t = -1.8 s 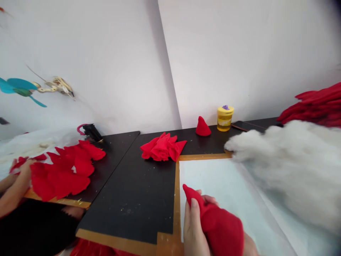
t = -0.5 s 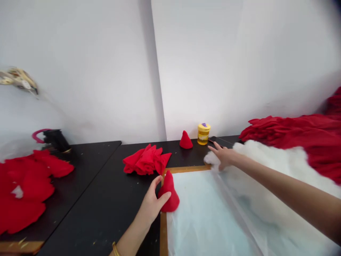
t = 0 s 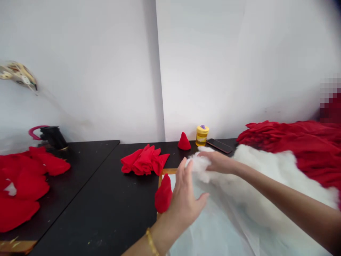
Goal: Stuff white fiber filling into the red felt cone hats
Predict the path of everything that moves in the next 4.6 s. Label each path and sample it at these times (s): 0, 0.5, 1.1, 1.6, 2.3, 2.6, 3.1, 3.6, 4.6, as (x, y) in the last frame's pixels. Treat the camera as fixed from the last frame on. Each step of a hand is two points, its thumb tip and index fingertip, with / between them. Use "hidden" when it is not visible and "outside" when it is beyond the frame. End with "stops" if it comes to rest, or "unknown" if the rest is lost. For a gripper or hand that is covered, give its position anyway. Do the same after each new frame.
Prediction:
wad of white fiber filling: (200, 165) (213, 182) (214, 188) (214, 183) (186, 150) (175, 148) (203, 181) (211, 201) (209, 212)
left hand: (202, 193)/(192, 162) (200, 196)/(211, 185) (202, 216)/(208, 221) (200, 213)/(202, 188) (187, 141)/(181, 137) (175, 138)/(168, 133) (194, 173)/(197, 168) (184, 210)/(178, 187) (185, 221)/(196, 214)
right hand: (203, 167)/(197, 157) (228, 180)/(214, 166) (208, 153)/(210, 150) (223, 149)/(215, 143) (232, 206)/(218, 184) (218, 188)/(202, 181) (224, 198)/(223, 166) (240, 214)/(218, 205) (243, 209)/(238, 206)

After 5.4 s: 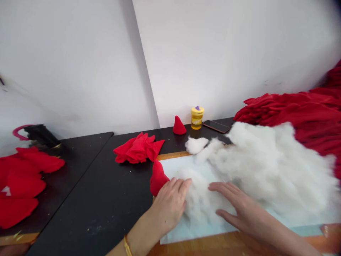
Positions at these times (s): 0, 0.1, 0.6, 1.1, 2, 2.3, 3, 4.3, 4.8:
red felt cone hat: (158, 179) (158, 179) (158, 179) (158, 179) (164, 170) (173, 175) (177, 180) (176, 178) (182, 178)
wad of white fiber filling: (198, 198) (201, 200) (200, 197) (211, 201) (218, 185) (201, 192) (192, 202) hidden (197, 219)
left hand: (180, 200)/(192, 182) (181, 198)/(195, 178) (188, 202)/(199, 185) (188, 199)/(196, 192) (159, 159)/(165, 160) (165, 161)/(176, 162) (179, 173)/(185, 177) (183, 189)/(189, 189) (190, 191)/(195, 193)
right hand: (220, 205)/(210, 190) (221, 206)/(213, 187) (215, 210)/(200, 194) (213, 217)/(205, 178) (223, 173)/(212, 165) (201, 184)/(194, 177) (191, 188)/(180, 184) unknown

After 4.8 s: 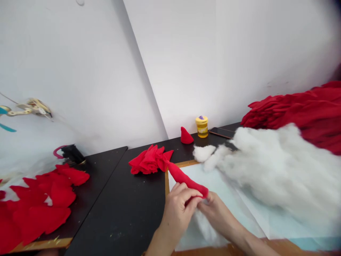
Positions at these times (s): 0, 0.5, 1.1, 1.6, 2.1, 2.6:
red felt cone hat: (188, 182) (190, 189) (184, 192) (188, 201) (182, 198) (182, 193)
wad of white fiber filling: (205, 220) (204, 224) (203, 229) (196, 240) (198, 236) (200, 219)
left hand: (198, 196)/(203, 198) (194, 207)/(198, 194) (172, 192)/(155, 180) (187, 193)/(177, 180) (182, 190)/(171, 184) (185, 191)/(177, 181)

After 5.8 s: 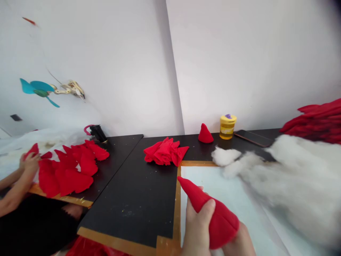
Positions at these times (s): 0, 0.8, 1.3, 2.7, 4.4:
red felt cone hat: (212, 213) (204, 205) (203, 200) (200, 210) (192, 192)
wad of white fiber filling: (217, 251) (215, 242) (213, 237) (205, 247) (213, 220)
left hand: (209, 197)/(198, 188) (216, 207)/(192, 181) (203, 188)/(192, 174) (197, 199)/(186, 180) (198, 190)/(189, 179)
right hand: (212, 214)/(209, 212) (202, 229)/(195, 213) (209, 223)/(199, 209) (205, 228)/(195, 209) (206, 211)/(199, 197)

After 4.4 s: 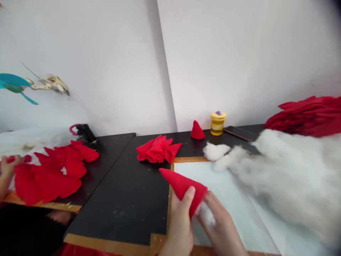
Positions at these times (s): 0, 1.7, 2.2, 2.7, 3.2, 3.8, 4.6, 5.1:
red felt cone hat: (185, 188) (178, 172) (174, 175) (180, 178) (177, 183) (178, 188) (183, 189) (186, 188)
wad of white fiber filling: (205, 213) (183, 182) (184, 188) (194, 194) (190, 195) (187, 196) (191, 207) hidden
left hand: (191, 186)/(182, 176) (173, 165)/(183, 166) (174, 171)/(180, 169) (185, 179)/(179, 170) (180, 180)/(170, 165) (173, 176)/(181, 174) (183, 183)/(187, 180) (195, 193)/(187, 179)
right hand: (199, 205)/(192, 193) (199, 205)/(184, 196) (196, 203)/(190, 197) (193, 193)/(185, 184) (190, 182)/(183, 195) (194, 202)/(184, 196) (192, 198)/(190, 206) (204, 199)/(200, 175)

